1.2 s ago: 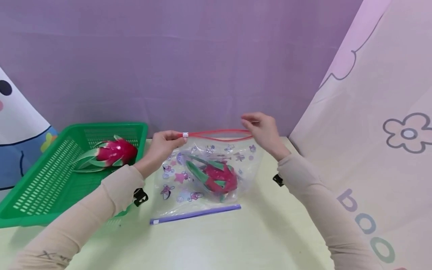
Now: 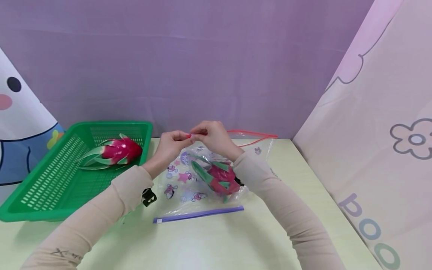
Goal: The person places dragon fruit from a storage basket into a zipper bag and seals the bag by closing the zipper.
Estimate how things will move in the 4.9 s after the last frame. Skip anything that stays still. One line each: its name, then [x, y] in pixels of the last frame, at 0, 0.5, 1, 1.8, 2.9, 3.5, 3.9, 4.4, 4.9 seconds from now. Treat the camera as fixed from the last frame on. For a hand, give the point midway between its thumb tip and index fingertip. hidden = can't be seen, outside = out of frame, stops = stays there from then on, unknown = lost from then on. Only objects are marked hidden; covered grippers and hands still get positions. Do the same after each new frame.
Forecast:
right hand: [189, 137] [192, 137] [197, 136] [209, 136] [216, 138] [213, 141] [217, 140] [222, 141] [225, 140]

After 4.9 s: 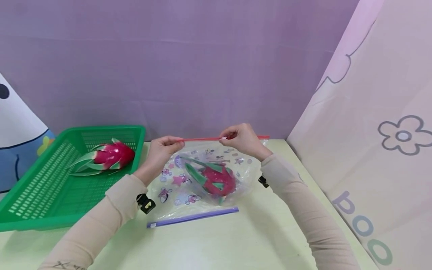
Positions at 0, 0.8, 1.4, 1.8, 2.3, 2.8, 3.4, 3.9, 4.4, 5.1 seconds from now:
right hand: [218, 141] [224, 141] [229, 141] [231, 141] [235, 141] [238, 142] [242, 142] [245, 141] [248, 142] [254, 141]

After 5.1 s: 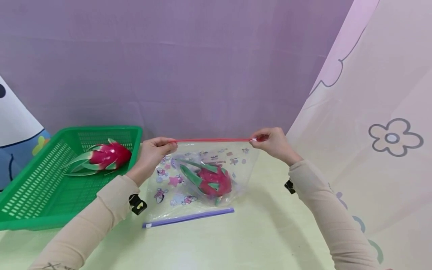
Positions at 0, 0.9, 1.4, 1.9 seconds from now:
clear bag with red zipper: [214, 165] [215, 166] [232, 155] [259, 150]
pink dragon fruit: [212, 181] [212, 181] [224, 168] [253, 161]
left hand: [175, 142] [176, 141] [194, 131] [230, 126]
right hand: [249, 142] [257, 142] [274, 129] [298, 122]

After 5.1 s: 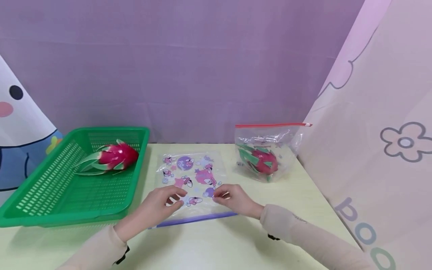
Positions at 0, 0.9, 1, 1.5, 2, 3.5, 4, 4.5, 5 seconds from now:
printed bag with purple zipper: [192, 186] [192, 186] [192, 186] [192, 185] [192, 183] [186, 175] [186, 171] [192, 162] [192, 156]
left hand: [184, 200] [176, 209] [175, 209] [173, 209] [178, 208] [177, 182] [170, 179] [167, 181] [163, 179]
right hand: [212, 199] [199, 217] [198, 217] [197, 216] [197, 207] [183, 184] [197, 163] [218, 139] [221, 137]

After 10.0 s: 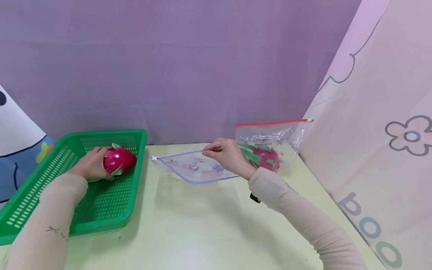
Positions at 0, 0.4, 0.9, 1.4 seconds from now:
pink dragon fruit: [116, 160] [116, 160] [115, 157] [115, 151]
left hand: [112, 163] [113, 162] [109, 159] [108, 154]

